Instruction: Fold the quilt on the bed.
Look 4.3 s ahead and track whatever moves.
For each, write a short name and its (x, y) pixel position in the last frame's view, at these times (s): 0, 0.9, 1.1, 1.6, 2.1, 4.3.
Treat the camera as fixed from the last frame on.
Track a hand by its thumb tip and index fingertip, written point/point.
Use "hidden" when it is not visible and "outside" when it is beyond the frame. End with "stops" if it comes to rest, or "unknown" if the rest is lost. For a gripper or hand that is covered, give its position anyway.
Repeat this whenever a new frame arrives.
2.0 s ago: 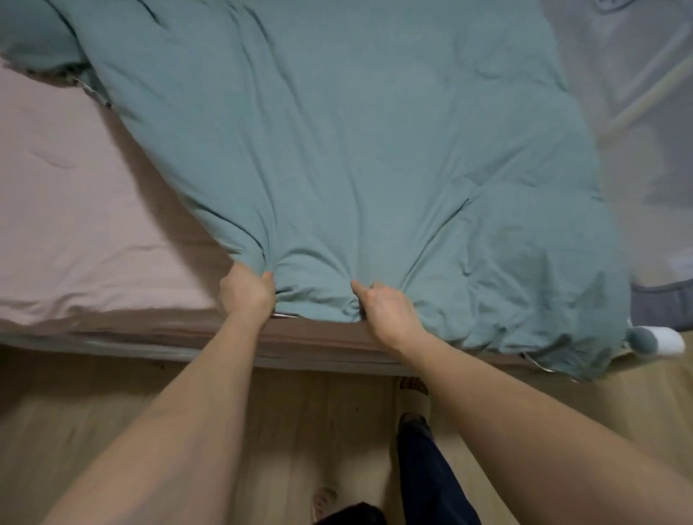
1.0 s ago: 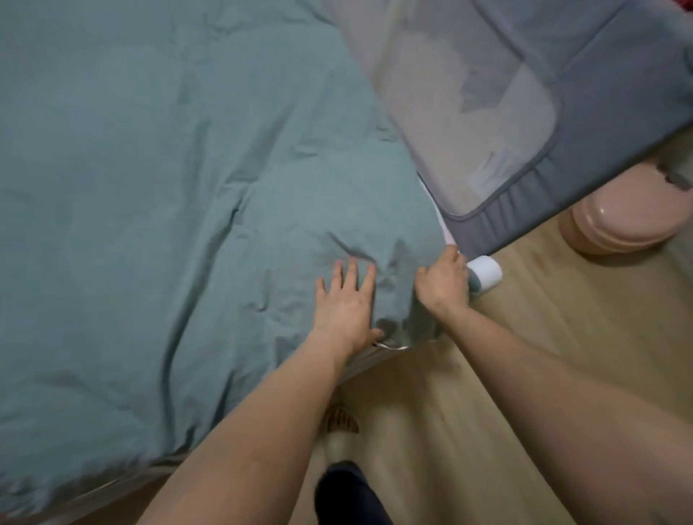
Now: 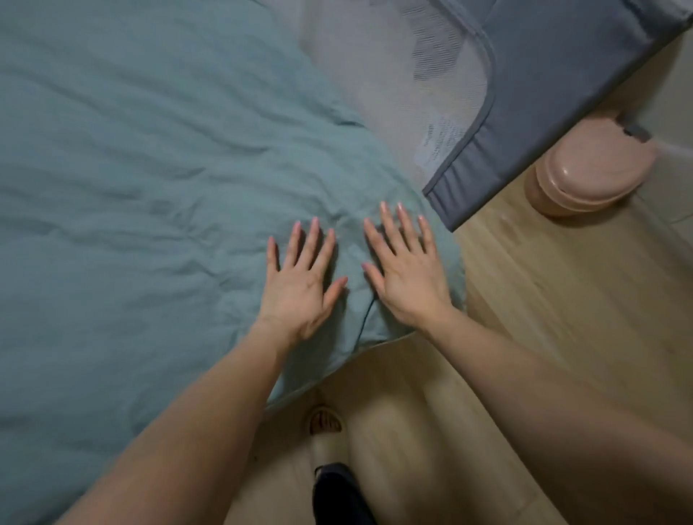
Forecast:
green quilt with striped underside: (162, 206) outside outside outside (19, 133) outside
left hand: (347, 282)/(331, 235) outside outside outside outside unknown
right hand: (369, 262)/(372, 220) outside outside outside outside outside

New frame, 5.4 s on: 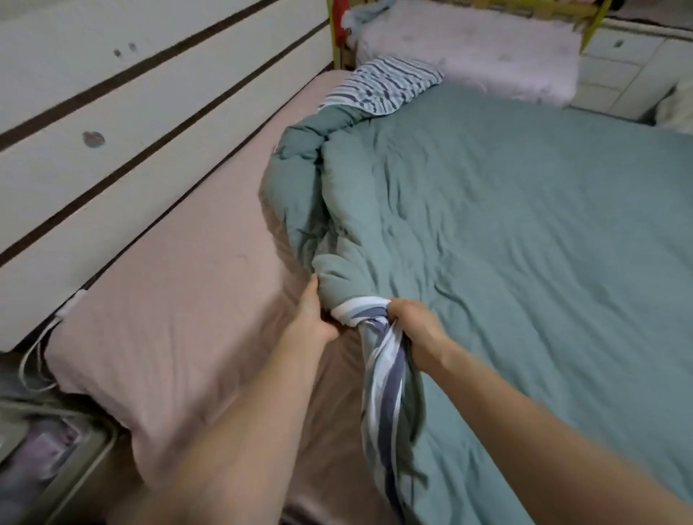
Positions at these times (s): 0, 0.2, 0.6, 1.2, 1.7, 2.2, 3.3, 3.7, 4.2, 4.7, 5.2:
green quilt with striped underside: (509, 238) (485, 231) (410, 222) (381, 220) (347, 213) (307, 228) (131, 311) stops
pink bed sheet: (195, 292) (195, 292) (195, 292) (195, 292) (195, 292) (195, 292) (195, 292) (182, 287) (159, 302) (115, 317) (117, 309)
right hand: (384, 316)/(374, 315) (360, 321)/(347, 322) (223, 267)/(281, 251) (250, 275)/(249, 281) (215, 249)/(244, 245) (238, 263)/(231, 267) (77, 343)/(96, 330) (66, 357)/(72, 345) (34, 401)/(51, 363) (18, 423)/(24, 372) (38, 385)/(40, 387)

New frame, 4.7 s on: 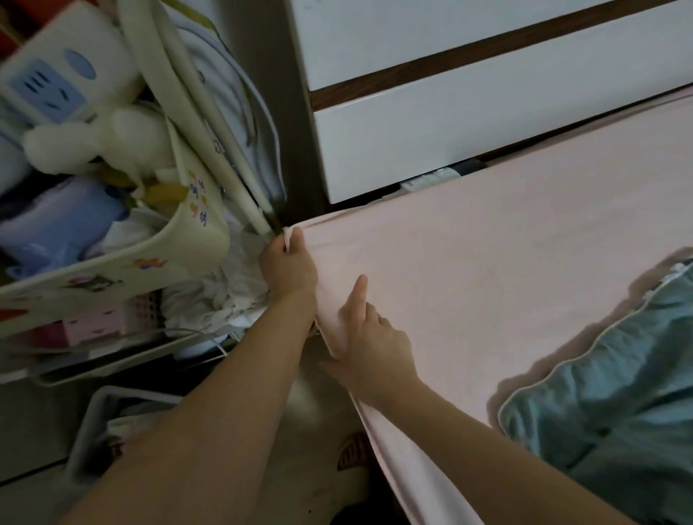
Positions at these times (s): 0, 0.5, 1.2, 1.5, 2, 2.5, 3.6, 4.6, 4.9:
green quilt with striped underside: (628, 411) (628, 411) (628, 411) (628, 411) outside hidden hidden hidden hidden
pink bed sheet: (487, 260) (505, 256) (562, 250) stops
left hand: (292, 228)/(302, 239) (346, 261)/(310, 238) (446, 258)/(442, 221) (499, 250)/(483, 239) outside/(669, 430) outside unknown
right hand: (321, 342)/(362, 271) (366, 304)/(354, 297) (485, 286)/(513, 255) (578, 298)/(636, 266) (688, 362)/outside outside unknown

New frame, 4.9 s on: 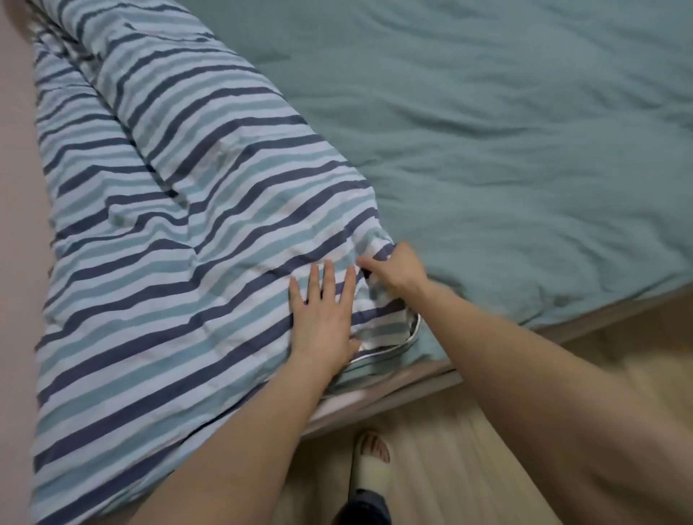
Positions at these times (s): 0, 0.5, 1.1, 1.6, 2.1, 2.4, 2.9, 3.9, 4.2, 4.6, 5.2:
green quilt with striped underside: (390, 141) (471, 110) (288, 167) (185, 230) (209, 240) (205, 236) (147, 277) (304, 168) (355, 103) (419, 143) (452, 147)
left hand: (362, 331)/(347, 260) (452, 279)/(449, 270) (134, 492)/(111, 384) (137, 464)/(109, 395) (81, 420)/(92, 389) (81, 428)/(101, 373) outside/(29, 427) (159, 310)/(177, 295) (296, 206)/(299, 213) (426, 211)/(389, 221) (422, 212)/(419, 238)
right hand: (359, 257)/(379, 261) (495, 234)/(487, 235) (163, 466)/(154, 389) (148, 422)/(148, 418) (184, 393)/(172, 375) (169, 423)/(166, 401) (131, 420)/(107, 383) (246, 309)/(249, 302) (380, 199)/(403, 187) (424, 250)/(434, 263) (467, 281)/(465, 270)

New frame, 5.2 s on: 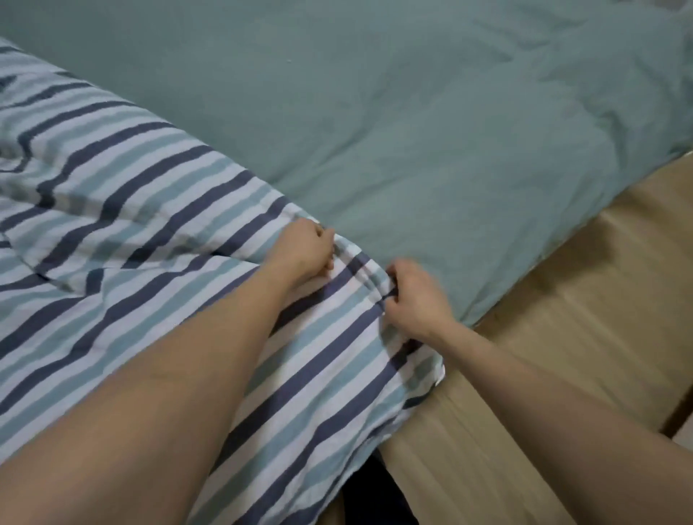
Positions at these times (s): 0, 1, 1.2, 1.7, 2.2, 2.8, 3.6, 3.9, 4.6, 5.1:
green quilt with striped underside: (325, 162) outside outside outside (155, 3) (267, 70) (388, 141) (450, 101) (535, 70) (573, 47)
left hand: (324, 232)/(331, 260) (5, 34)/(67, 95) outside/(34, 99) (87, 63)/(46, 49) (132, 84)/(101, 74) (293, 169)/(281, 135) (413, 242)/(412, 238) (518, 223)/(520, 186) (566, 140)/(543, 108) (662, 141)/(655, 137)
right hand: (395, 291)/(390, 277) (61, 104)/(66, 109) outside/(4, 91) (163, 11)/(162, 10) (201, 89)/(217, 96) (319, 199)/(330, 210) (457, 288)/(458, 309) (553, 232)/(544, 253) (595, 165)/(614, 143) outside

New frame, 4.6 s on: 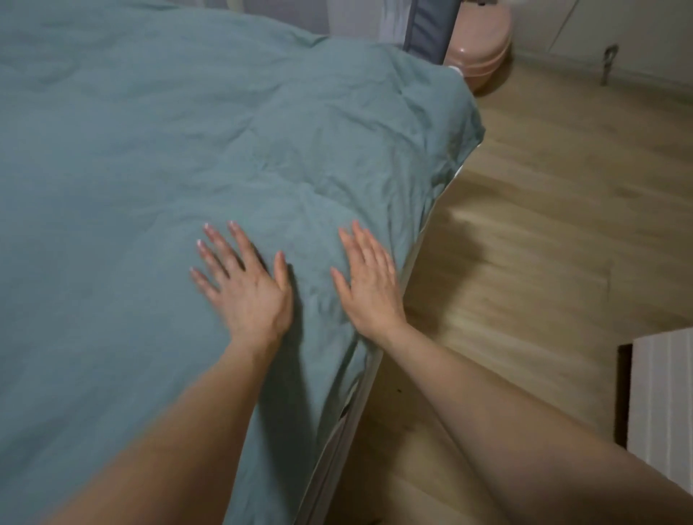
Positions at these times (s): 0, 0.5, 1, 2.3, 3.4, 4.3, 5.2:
green quilt with striped underside: (195, 195) (230, 147) (300, 55) outside outside (8, 29) (52, 61)
left hand: (284, 257)/(237, 230) (399, 201)/(400, 189) (410, 83)/(393, 60) outside outside outside/(129, 8) outside/(160, 6)
right hand: (337, 267)/(348, 229) (447, 168)/(454, 163) (441, 98)/(447, 111) outside outside outside outside

